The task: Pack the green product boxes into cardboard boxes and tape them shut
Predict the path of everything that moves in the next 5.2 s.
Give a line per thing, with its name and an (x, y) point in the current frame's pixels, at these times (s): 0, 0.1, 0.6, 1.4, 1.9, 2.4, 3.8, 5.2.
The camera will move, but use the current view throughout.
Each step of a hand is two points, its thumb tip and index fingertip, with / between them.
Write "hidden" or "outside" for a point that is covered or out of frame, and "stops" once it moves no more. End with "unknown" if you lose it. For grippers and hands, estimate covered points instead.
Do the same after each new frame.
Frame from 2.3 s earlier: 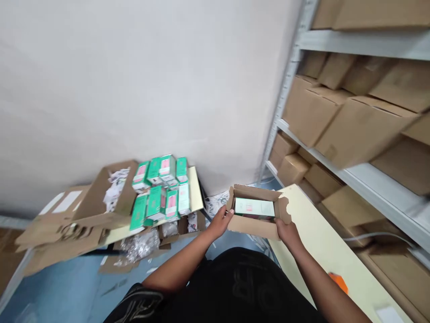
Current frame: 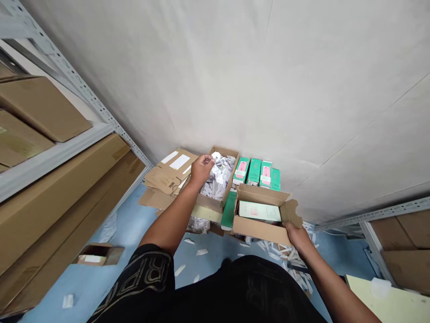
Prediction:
small brown cardboard box: (261, 215) (260, 215) (262, 220) (334, 279) outside outside outside outside
small white sachet: (216, 158) (218, 155) (252, 210) (332, 267) outside outside outside hidden
left hand: (215, 160)/(212, 160) (216, 158)/(213, 158) (254, 213)/(258, 211) (330, 262)/(327, 246) outside outside outside outside
right hand: (285, 221)/(283, 221) (284, 222)/(282, 221) (288, 229)/(285, 227) outside outside outside outside outside

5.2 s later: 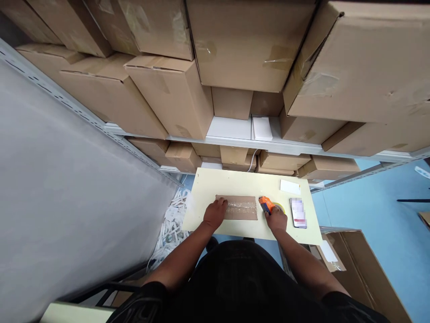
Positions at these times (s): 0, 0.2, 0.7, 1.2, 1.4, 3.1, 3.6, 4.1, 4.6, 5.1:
orange and blue tape dispenser: (270, 207) (270, 207) (277, 208) (238, 207) (236, 207) (242, 209) (241, 207) (238, 206) (237, 205) (246, 205)
left hand: (222, 207)/(226, 204) (224, 208)/(226, 202) (226, 212)/(231, 206) (222, 198)/(226, 206) (223, 201)/(224, 207) (205, 204)/(208, 209) (205, 203)/(208, 207) (210, 199)/(212, 205) (220, 210)/(219, 196) (223, 213)/(220, 196)
right hand: (268, 212)/(272, 212) (266, 212)/(270, 214) (282, 204)/(276, 207) (233, 205)/(243, 210) (230, 206)/(242, 210) (238, 209)/(245, 210) (237, 206)/(245, 208) (233, 202)/(243, 207) (230, 202)/(241, 205) (239, 200)/(251, 207)

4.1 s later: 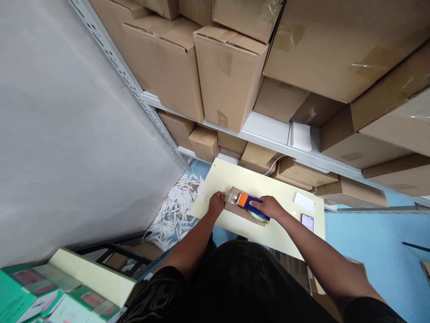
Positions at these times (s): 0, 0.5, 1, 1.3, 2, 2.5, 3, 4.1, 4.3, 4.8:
small brown cardboard box: (244, 207) (245, 208) (247, 207) (248, 206) (248, 205) (246, 205) (245, 203) (251, 197) stops
orange and blue tape dispenser: (253, 207) (252, 206) (263, 209) (283, 216) (282, 224) (281, 223) (284, 221) (282, 221) (283, 219) (286, 235)
left hand: (224, 192)/(224, 199) (234, 207)/(236, 192) (235, 209)/(236, 192) (236, 209)/(237, 192) (236, 208)/(237, 191) (235, 208)/(229, 188) (232, 211)/(228, 195) (251, 222)/(253, 221) (266, 219)/(266, 218) (290, 219)/(282, 220)
right hand: (250, 202)/(258, 209) (247, 201)/(256, 207) (258, 203)/(267, 212) (278, 210)/(287, 220) (273, 214)/(282, 224) (282, 223)/(284, 230) (265, 231)/(270, 216) (275, 226)/(278, 224) (279, 226)/(280, 226) (287, 244)/(282, 243)

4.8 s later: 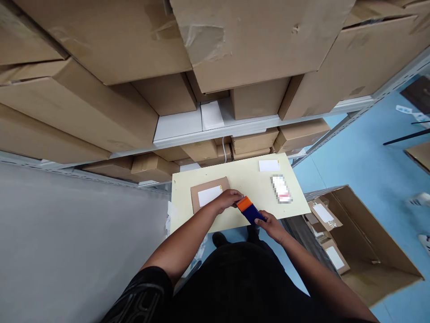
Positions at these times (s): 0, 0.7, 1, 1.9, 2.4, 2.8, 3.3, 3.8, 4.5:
orange and blue tape dispenser: (250, 212) (251, 217) (242, 219) (232, 222) (233, 191) (236, 193) (241, 194) (239, 218) (237, 187)
left hand: (246, 196)/(243, 200) (240, 186)/(240, 187) (244, 192)/(242, 191) (186, 215)/(196, 196) (218, 219)/(212, 198) (223, 211)/(214, 192) (213, 214)/(207, 193) (218, 208)/(206, 191) (219, 215)/(217, 199)
right hand: (255, 219)/(255, 219) (256, 209)/(252, 218) (248, 209)/(242, 218) (239, 213)/(231, 216) (234, 181)/(232, 188) unknown

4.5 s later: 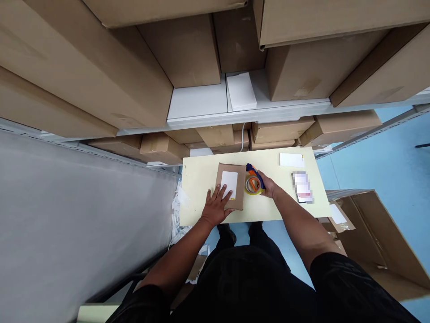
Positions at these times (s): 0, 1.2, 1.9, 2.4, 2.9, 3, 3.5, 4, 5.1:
orange and blue tape dispenser: (254, 180) (253, 186) (255, 180) (260, 234) (235, 234) (242, 232) (273, 207) (211, 105) (200, 101)
left hand: (233, 209)/(231, 191) (228, 203)/(221, 182) (232, 211)/(230, 191) (233, 208)/(230, 187) (235, 208)/(229, 187) (234, 208)/(229, 187) (232, 208)/(227, 189) (203, 231)/(204, 219) (219, 175)/(217, 163)
right hand: (257, 171)/(252, 179) (256, 176)/(252, 184) (258, 170)/(254, 178) (260, 216)/(255, 227) (230, 225)/(238, 230) (236, 223)/(244, 229) (274, 195)/(271, 204) (198, 107)/(222, 120) (239, 206)/(240, 213)

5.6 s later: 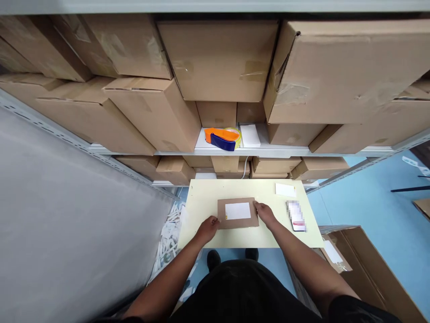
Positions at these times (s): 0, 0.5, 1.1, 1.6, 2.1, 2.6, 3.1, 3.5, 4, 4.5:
white label sheet: (285, 189) (285, 189) (285, 189) (285, 189) (286, 186) (285, 185) (274, 182) (273, 182) (266, 183) (272, 182)
left hand: (219, 219)/(218, 222) (221, 206)/(222, 204) (219, 221)/(219, 218) (262, 202)/(263, 203) (279, 192)/(281, 191) (277, 189)/(279, 190) (276, 187)/(273, 187) (274, 177)/(269, 180) (264, 179)/(261, 182) (260, 184)/(259, 188)
right hand: (255, 201)/(255, 211) (262, 205)/(256, 209) (259, 220)/(257, 220) (273, 226)/(269, 232) (291, 216)/(287, 219) (288, 215)/(284, 218) (284, 196)/(281, 195) (277, 189)/(274, 181) (279, 190)/(276, 179) (266, 187)/(263, 189)

